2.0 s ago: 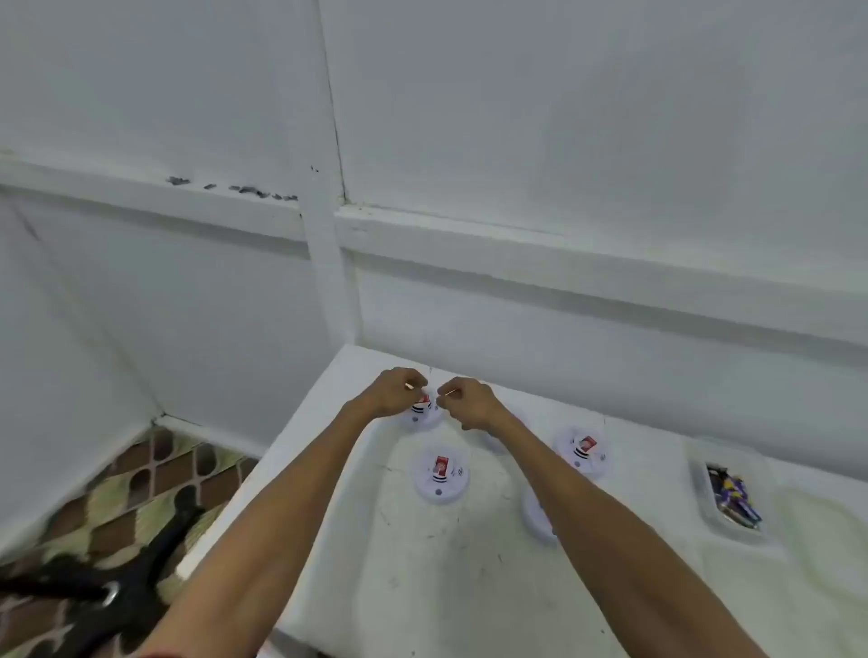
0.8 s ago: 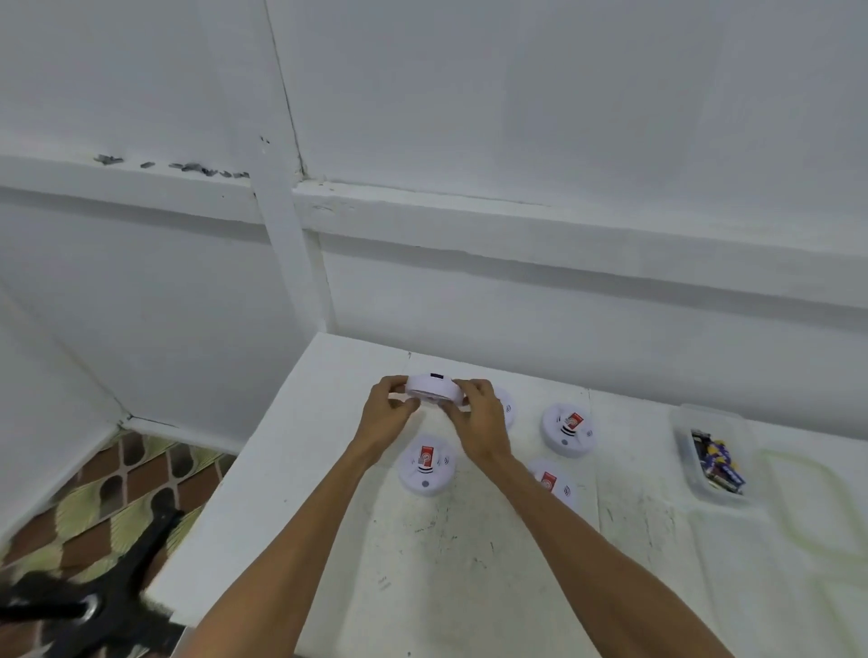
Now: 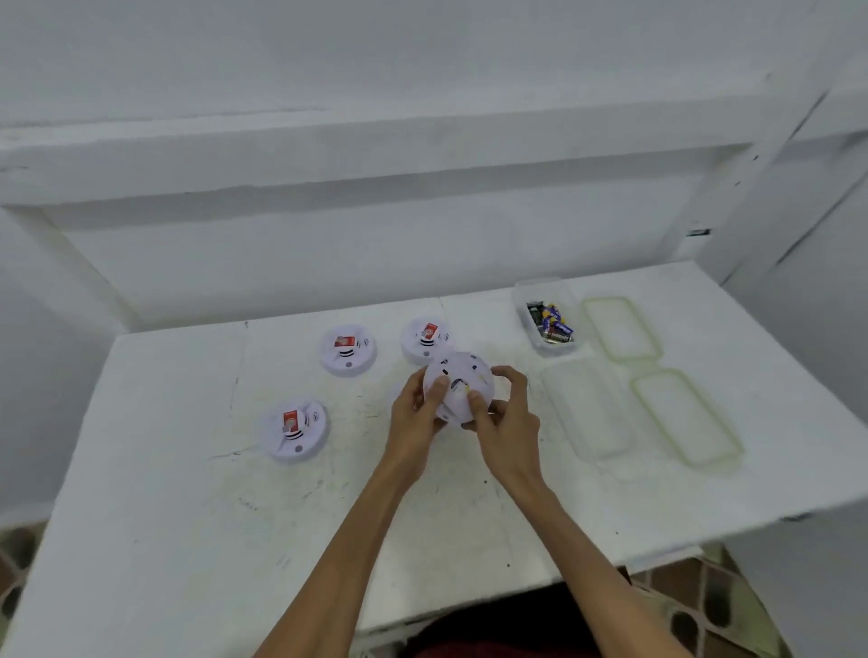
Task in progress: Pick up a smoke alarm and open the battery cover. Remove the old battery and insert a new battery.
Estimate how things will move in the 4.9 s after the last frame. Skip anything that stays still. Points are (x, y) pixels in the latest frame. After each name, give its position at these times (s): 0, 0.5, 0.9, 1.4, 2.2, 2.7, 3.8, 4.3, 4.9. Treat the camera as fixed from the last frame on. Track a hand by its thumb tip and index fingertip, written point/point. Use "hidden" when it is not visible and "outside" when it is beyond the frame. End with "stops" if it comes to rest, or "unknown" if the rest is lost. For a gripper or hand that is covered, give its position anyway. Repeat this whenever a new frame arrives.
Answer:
round white smoke alarm: (458, 387) (486, 426) (480, 424) (484, 426) (478, 427) (468, 431) stops
white plastic battery cover plate: (460, 384) (489, 421) (484, 421) (490, 423) (517, 399) (528, 409) (534, 417) stops
black and silver battery: hidden hidden hidden hidden (472, 408) (465, 410) (475, 412) (473, 413) (535, 394)
left hand: (441, 379)/(445, 369) (464, 410)/(473, 399) (464, 431)/(459, 394) (457, 417)/(465, 395) (473, 429)/(454, 397) (452, 427)/(444, 404) (458, 431)/(454, 402) (464, 431)/(453, 403) (456, 434)/(453, 407)
right hand: (475, 391)/(494, 372) (485, 436)/(515, 407) (473, 439)/(500, 405) (474, 442)/(502, 409) (518, 403)/(521, 409) (530, 408)/(538, 400) (489, 427)/(489, 411) (461, 412)/(475, 411) (469, 414)/(466, 403)

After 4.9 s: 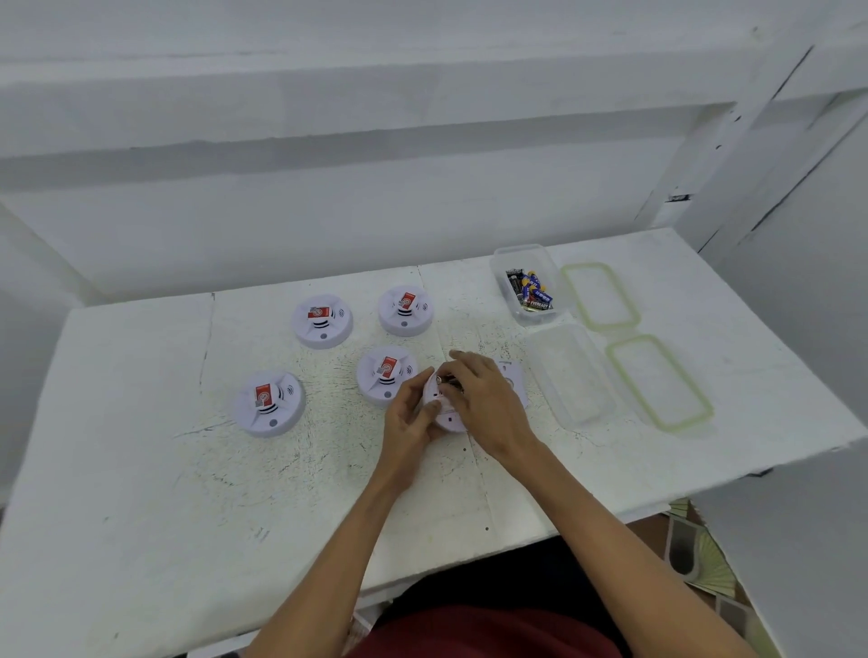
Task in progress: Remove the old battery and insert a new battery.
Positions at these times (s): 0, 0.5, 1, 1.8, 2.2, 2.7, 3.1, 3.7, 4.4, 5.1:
round white smoke alarm: (449, 400) (471, 387) (469, 387) stops
black and silver battery: (513, 361) (561, 346) (547, 360) (544, 367) stops
black and silver battery: hidden (472, 378) (467, 378) (466, 378) (465, 380) (465, 379) (462, 378) (508, 351) (551, 368) (560, 360)
left hand: (434, 403)/(431, 376) (453, 392)/(449, 364) (453, 391)/(449, 365) (448, 392)/(444, 365) (453, 392)/(446, 366) (454, 392)/(447, 364) (449, 395)/(443, 366) stops
right hand: (447, 382)/(444, 372) (565, 350)/(562, 343) (549, 362)/(546, 358) (482, 375)/(475, 374) (480, 373)/(483, 370) (486, 370)/(478, 392) (473, 360)/(472, 386) (525, 350)/(519, 347) (564, 380)/(558, 373) (563, 325)/(553, 319)

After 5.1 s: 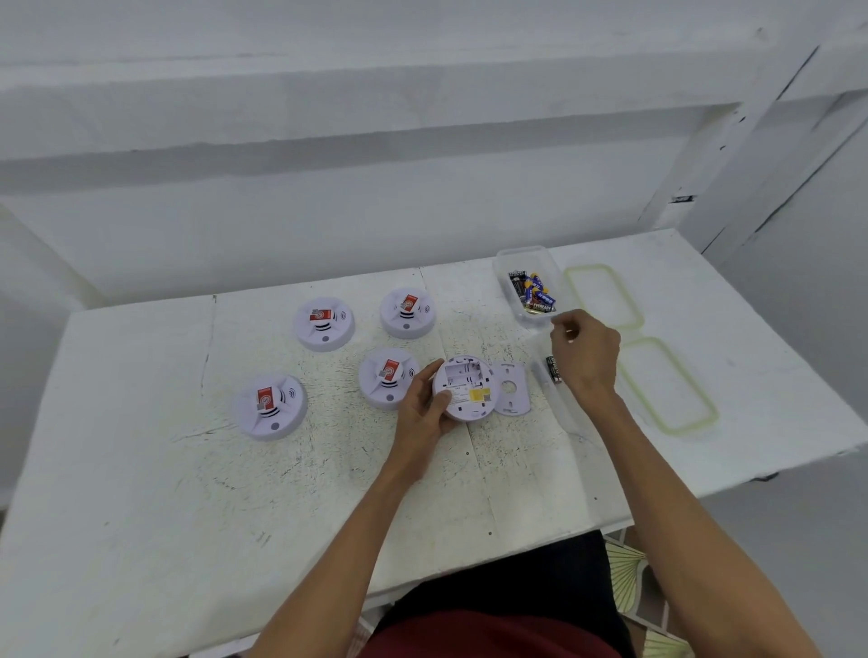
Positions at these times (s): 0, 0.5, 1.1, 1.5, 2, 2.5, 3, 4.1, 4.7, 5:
black and gold battery: hidden hidden hidden hidden hidden hidden (548, 289) (471, 362) (455, 371) (459, 370)
right hand: (566, 328)/(556, 322) (513, 304)/(531, 325) (501, 312)/(529, 308) (498, 318)/(527, 311) (503, 312)/(531, 317) (515, 290)/(549, 323) (552, 278)/(548, 285) (470, 356)/(472, 354) (447, 368)/(440, 354) (453, 378)/(445, 360)

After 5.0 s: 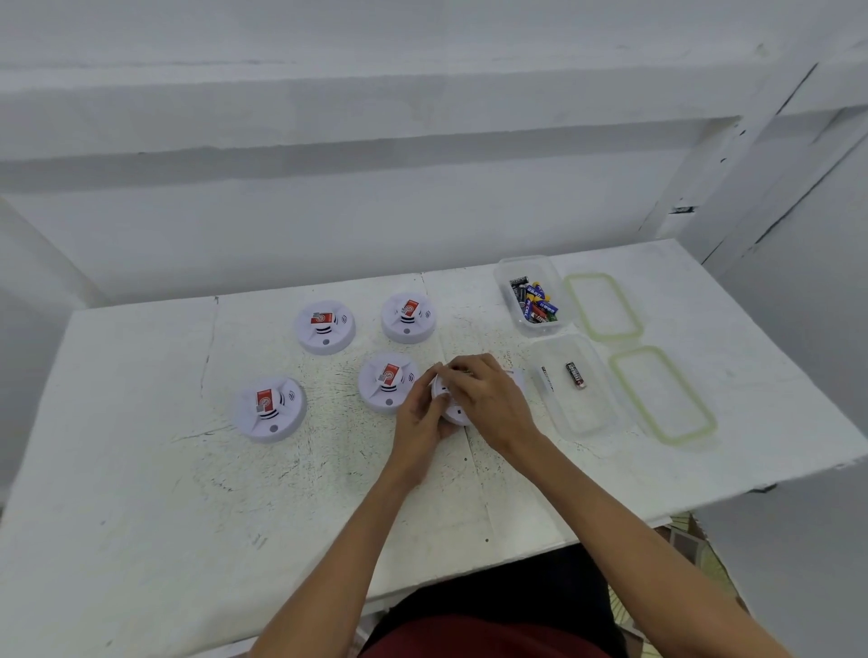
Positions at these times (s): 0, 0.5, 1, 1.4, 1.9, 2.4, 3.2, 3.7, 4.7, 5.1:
black and gold battery: hidden hidden hidden hidden hidden hidden hidden (539, 291) (457, 380) (453, 380)
right hand: (453, 384)/(445, 366) (443, 372)/(448, 372) (448, 369)/(454, 362) (501, 317)/(497, 309) (554, 320)/(548, 317) (540, 316)/(547, 322) (541, 314)/(546, 315) (539, 299)/(534, 284) (468, 383)/(480, 373) (464, 394)/(476, 377)

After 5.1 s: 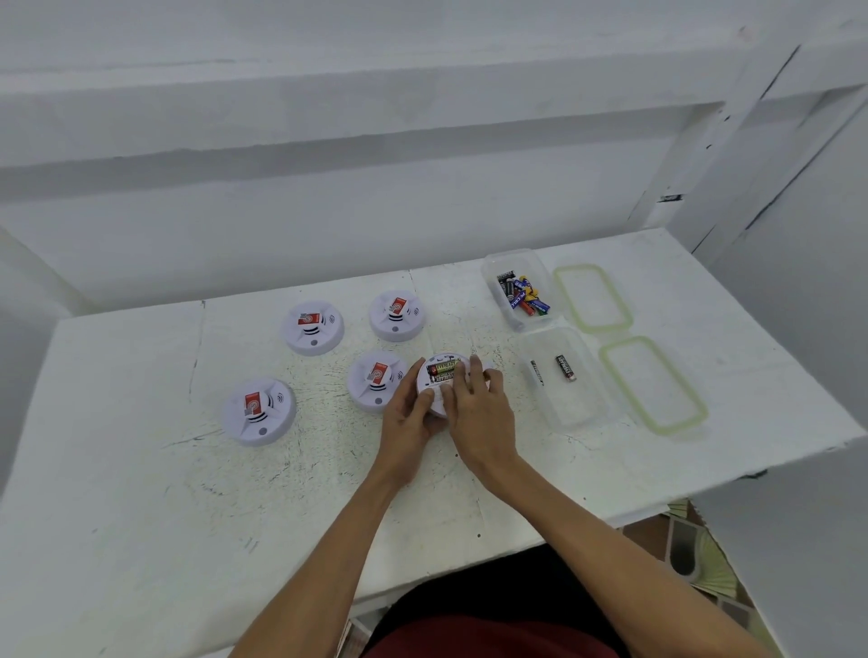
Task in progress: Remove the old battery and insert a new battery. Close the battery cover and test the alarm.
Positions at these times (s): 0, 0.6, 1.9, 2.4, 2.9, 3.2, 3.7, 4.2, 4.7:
white plastic battery cover plate: hidden (484, 386) (472, 387) (453, 388) stops
right hand: (453, 390)/(465, 373) (476, 405)/(490, 377) (461, 405)/(477, 389) (441, 406)/(465, 371) (434, 428)/(470, 370) (442, 423)/(471, 381) (446, 424)/(472, 386) (446, 410)/(469, 379) (438, 399)/(469, 375)

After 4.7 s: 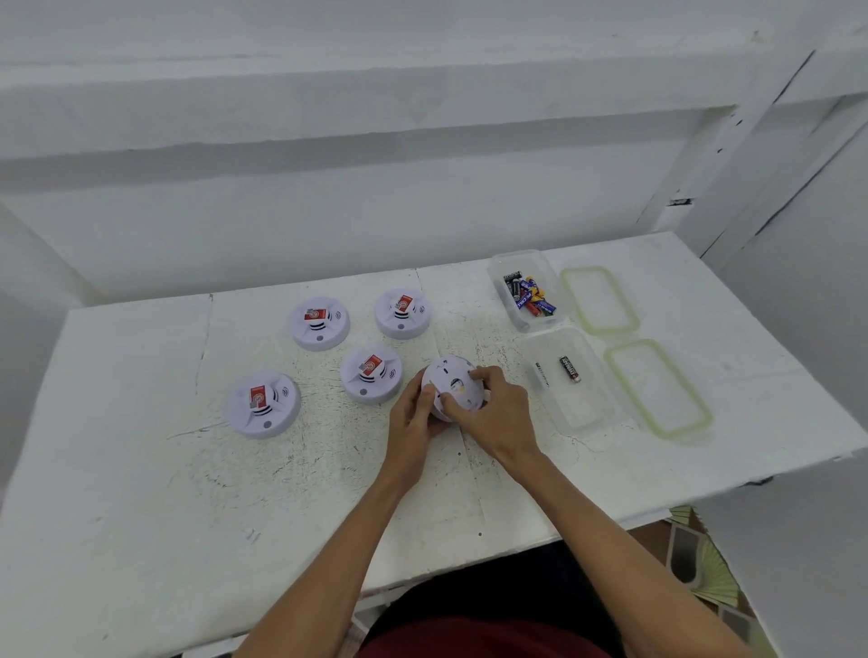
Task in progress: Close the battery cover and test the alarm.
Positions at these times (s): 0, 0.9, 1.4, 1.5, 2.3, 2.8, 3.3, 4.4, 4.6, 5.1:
round white smoke alarm: (452, 389) (448, 387) (450, 387) (447, 384) (463, 362) (470, 363) (464, 368) stops
left hand: (429, 386)/(435, 370) (426, 387)/(436, 370) (426, 386)/(436, 371) (423, 382)/(426, 363) (458, 382)/(435, 348) (466, 387)/(440, 348) (468, 389)/(448, 347) (468, 393)/(447, 348) (468, 391)/(452, 347) (442, 367)/(445, 347)
right hand: (442, 396)/(473, 374) (433, 385)/(460, 364) (441, 379)/(465, 351) (450, 403)/(461, 359) (480, 368)/(482, 353) (493, 357)/(481, 348) (485, 358)/(476, 350) stops

